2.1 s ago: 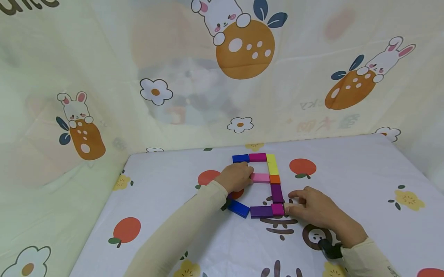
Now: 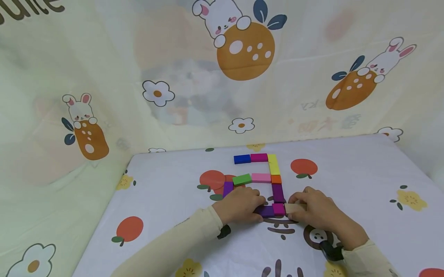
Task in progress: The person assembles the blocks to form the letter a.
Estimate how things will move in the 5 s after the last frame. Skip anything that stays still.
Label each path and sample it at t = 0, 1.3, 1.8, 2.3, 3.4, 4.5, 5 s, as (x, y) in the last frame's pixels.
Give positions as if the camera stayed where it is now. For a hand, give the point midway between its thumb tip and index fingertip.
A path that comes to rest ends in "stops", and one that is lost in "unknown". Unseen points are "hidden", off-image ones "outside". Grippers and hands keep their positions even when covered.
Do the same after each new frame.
left hand: (269, 210) (278, 211) (279, 210) (279, 209) (256, 160) stops
right hand: (294, 209) (291, 207) (291, 206) (291, 204) (281, 169) stops

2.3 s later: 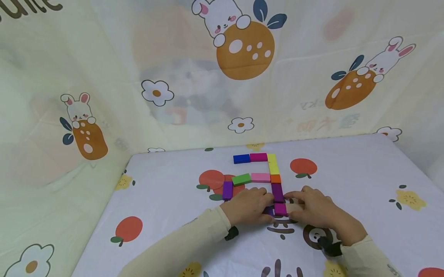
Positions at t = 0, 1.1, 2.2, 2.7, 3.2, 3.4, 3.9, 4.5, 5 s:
left hand: (278, 208) (256, 159) (257, 158) (257, 159) (270, 178) (268, 177) (261, 178) (263, 177) (273, 211)
right hand: (291, 203) (281, 168) (281, 168) (282, 167) (282, 169) (282, 169) (281, 169) stops

